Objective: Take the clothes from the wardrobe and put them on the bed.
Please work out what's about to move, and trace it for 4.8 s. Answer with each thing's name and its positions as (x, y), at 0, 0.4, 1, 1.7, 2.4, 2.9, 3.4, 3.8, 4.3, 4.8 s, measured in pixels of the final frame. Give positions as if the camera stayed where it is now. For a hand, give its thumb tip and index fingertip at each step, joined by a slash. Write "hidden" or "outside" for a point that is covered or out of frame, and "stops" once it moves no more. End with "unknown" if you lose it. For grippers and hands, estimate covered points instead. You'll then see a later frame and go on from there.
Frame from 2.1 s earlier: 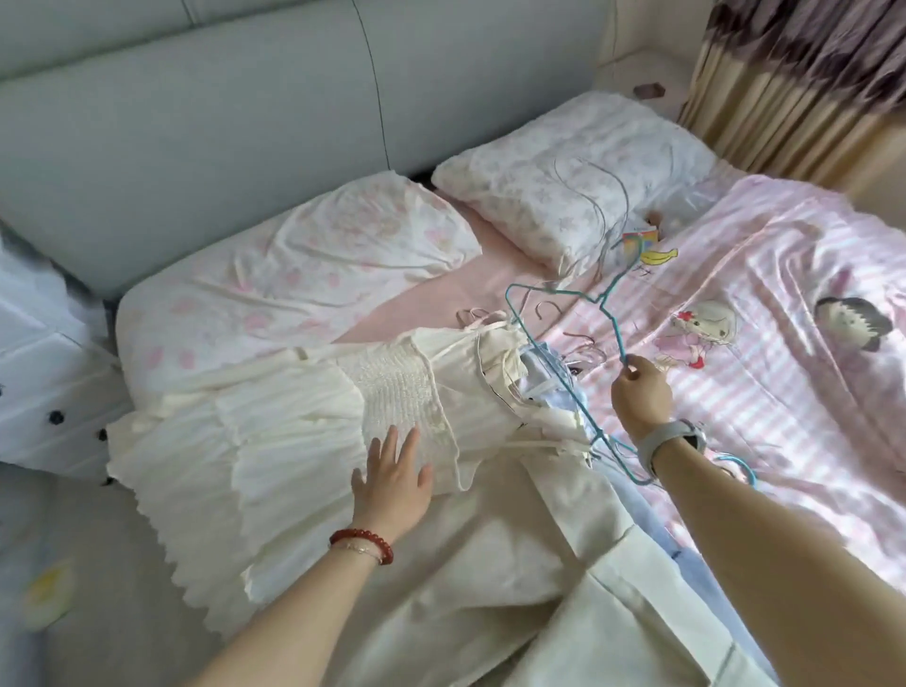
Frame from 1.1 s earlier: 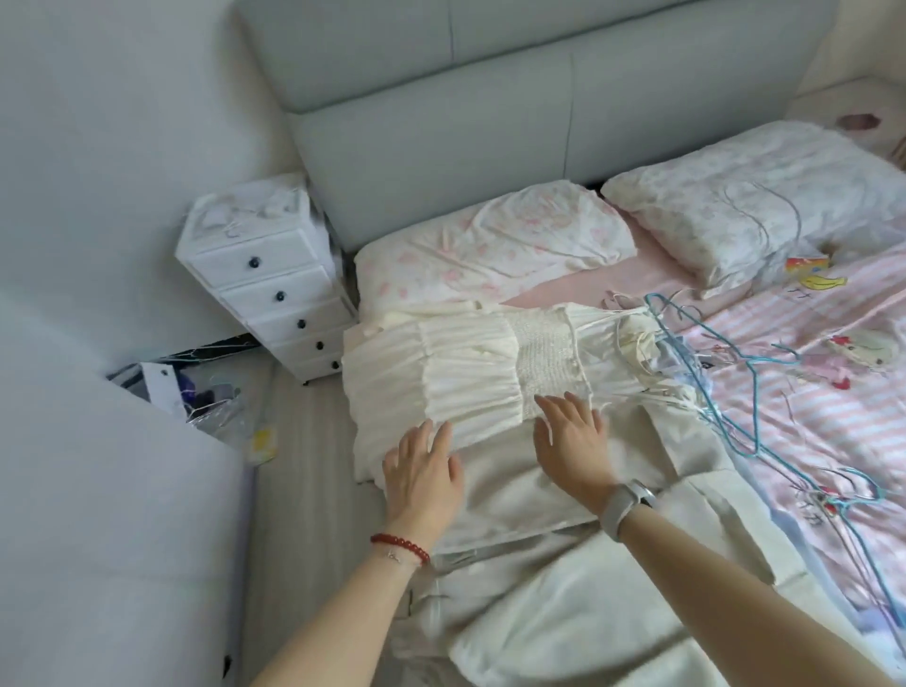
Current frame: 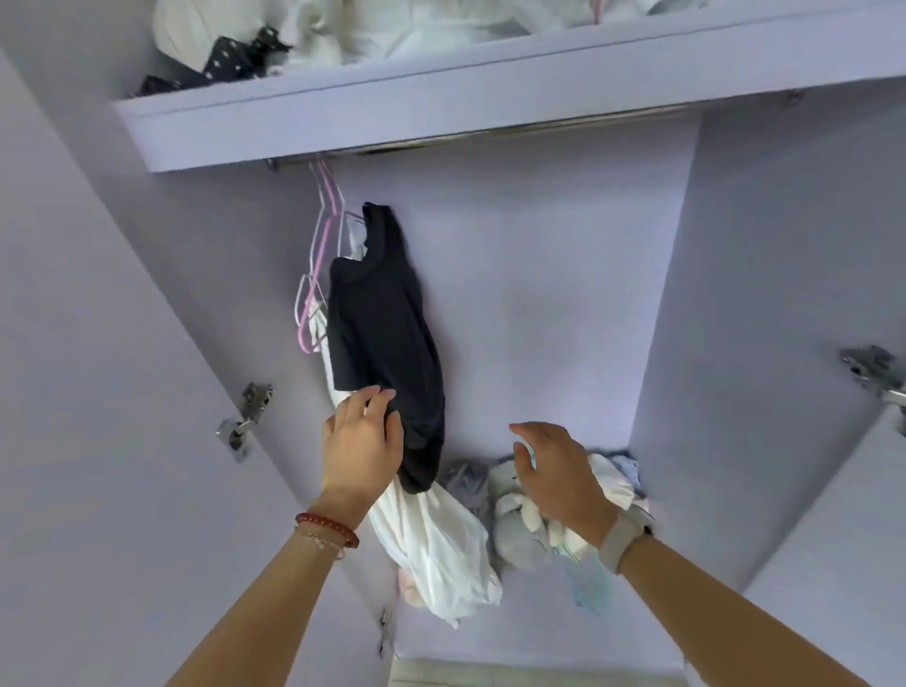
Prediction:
black collared shirt on white hanger: (382, 333) (382, 333) (383, 297) (430, 325) (519, 444) outside outside outside hidden hidden
left hand: (389, 410)/(387, 388) (292, 305)/(280, 283) (287, 309)/(285, 285) (296, 309)/(291, 283) (450, 362)/(448, 324) (759, 586)/(749, 595) outside unknown
right hand: (518, 445)/(509, 435) (348, 294)/(363, 312) (314, 292)/(337, 288) (389, 239)/(402, 250) (546, 389)/(552, 398) outside unknown

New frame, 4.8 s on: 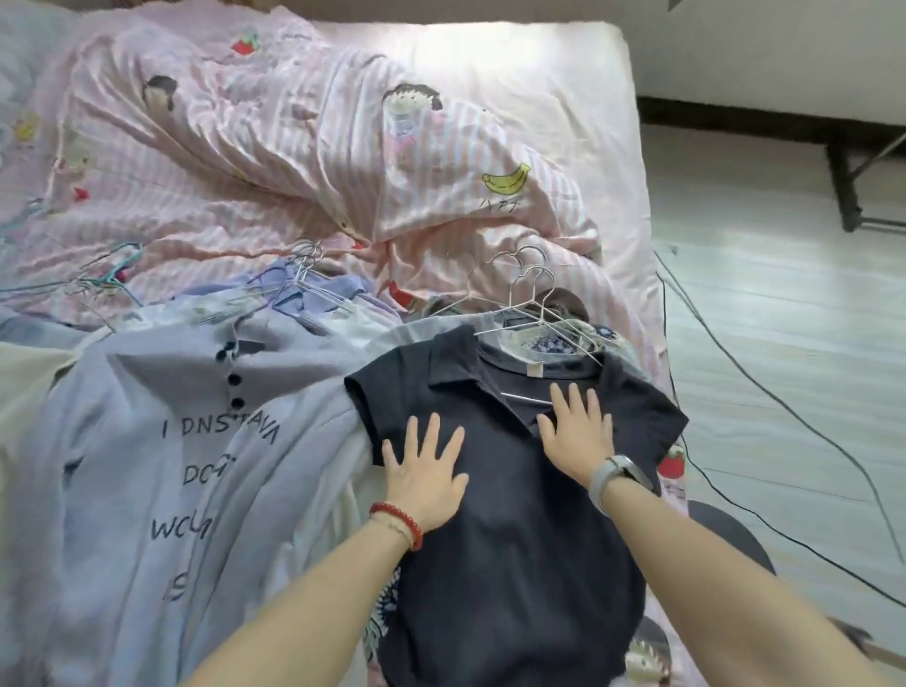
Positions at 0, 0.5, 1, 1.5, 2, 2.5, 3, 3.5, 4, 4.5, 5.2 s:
left hand: (463, 468)/(457, 420) (70, 557)/(95, 506) unknown
right hand: (545, 410)/(558, 379) (241, 454)/(249, 415) unknown

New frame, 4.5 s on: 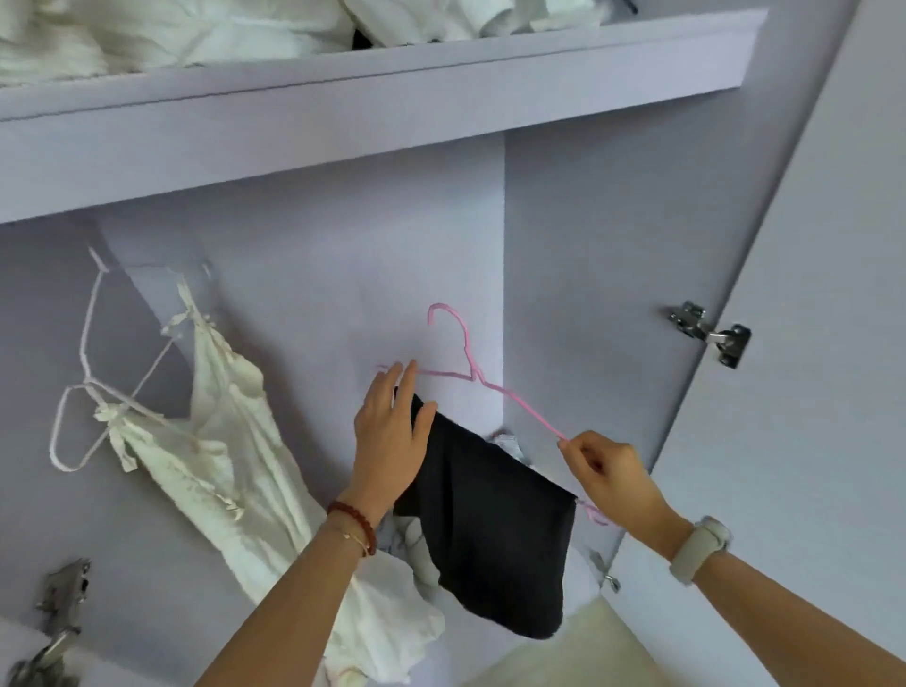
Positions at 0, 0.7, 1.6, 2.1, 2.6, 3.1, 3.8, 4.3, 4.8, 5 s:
black skirt on pink hanger: (488, 524) outside outside hidden hidden hidden hidden hidden hidden hidden
left hand: (431, 398)/(411, 361) outside unknown
right hand: (561, 443)/(579, 471) outside unknown

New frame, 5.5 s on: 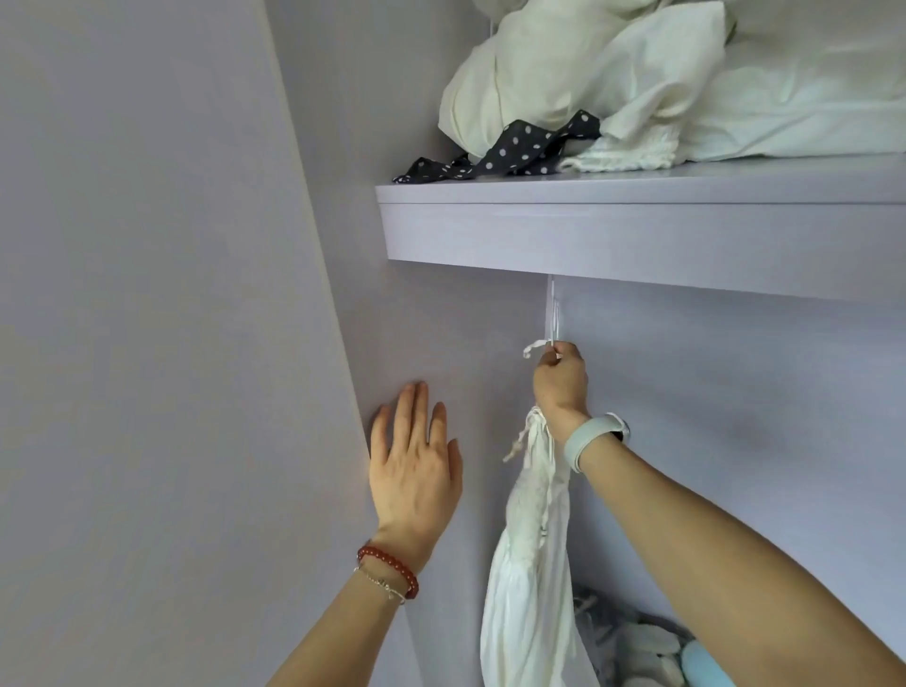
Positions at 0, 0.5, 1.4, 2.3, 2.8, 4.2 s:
white strappy dress on white hanger: (529, 567) (560, 599) outside hidden hidden hidden
left hand: (445, 438)/(427, 411) (445, 438)/(437, 420) outside unknown
right hand: (556, 354)/(544, 347) (608, 410)/(621, 435) unknown

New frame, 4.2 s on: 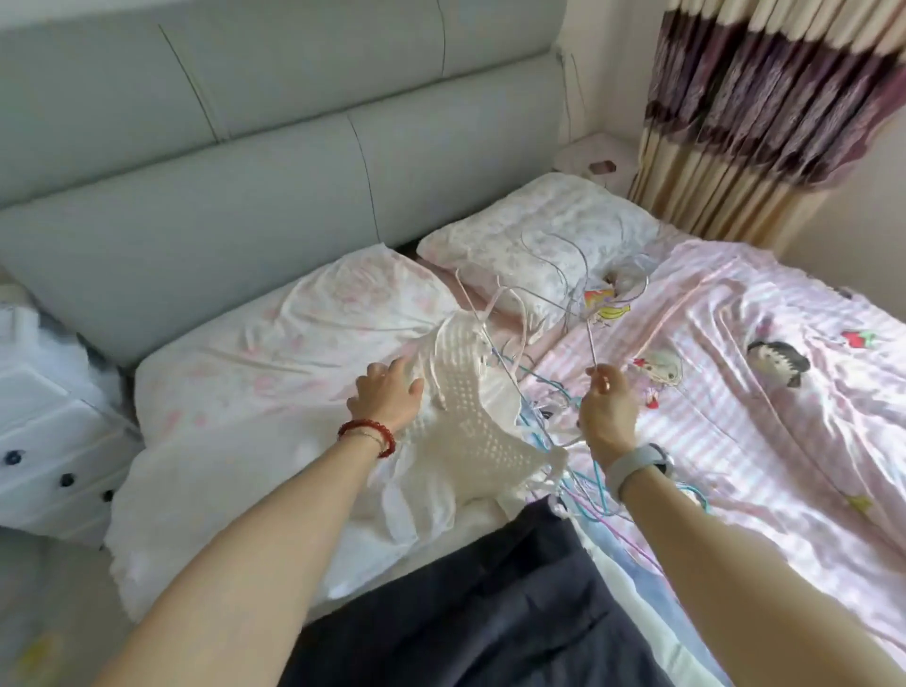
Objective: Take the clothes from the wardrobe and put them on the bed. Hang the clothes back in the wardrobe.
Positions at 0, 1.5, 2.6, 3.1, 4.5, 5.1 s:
white strappy dress on white hanger: (375, 489) (408, 471) stops
left hand: (416, 375)/(405, 357) (467, 470)/(462, 430) outside unknown
right hand: (599, 379)/(587, 370) (586, 462)/(592, 436) unknown

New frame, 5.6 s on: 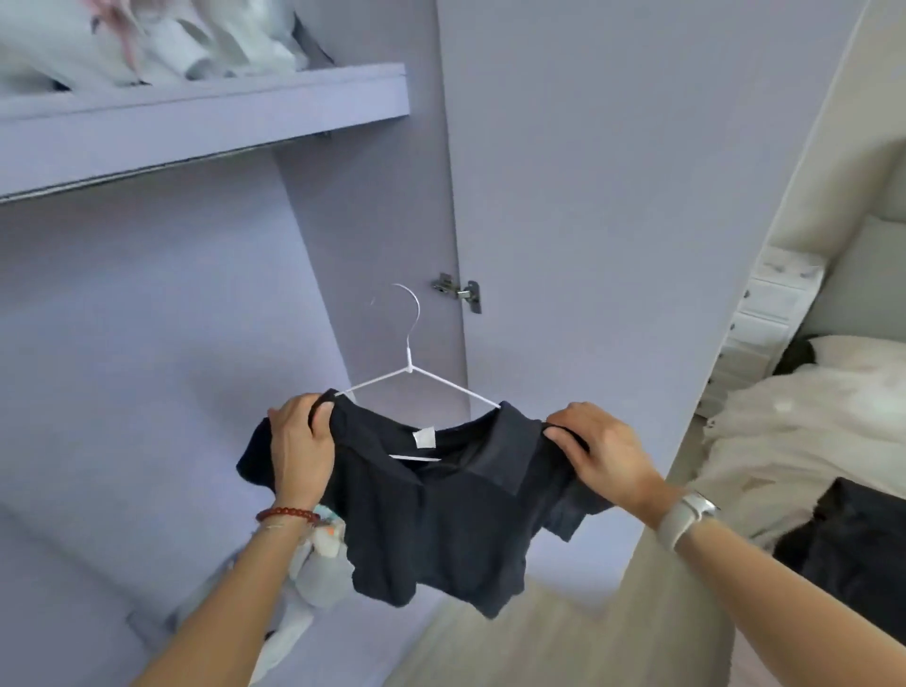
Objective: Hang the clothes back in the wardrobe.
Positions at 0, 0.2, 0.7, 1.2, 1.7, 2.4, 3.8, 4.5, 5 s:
black collared shirt on white hanger: (432, 517) (411, 495) (369, 328) (336, 300) (344, 329) (344, 329) hidden hidden hidden
left hand: (320, 403)/(322, 402) (285, 367)/(271, 351) (276, 196)/(254, 125) (272, 181)/(243, 111) (278, 194)/(245, 127) (596, 500)/(594, 471) unknown
right hand: (551, 418)/(546, 430) (494, 350)/(487, 363) (403, 226)/(401, 236) (365, 207)/(365, 217) (384, 234)/(384, 211) (735, 561)/(739, 542) unknown

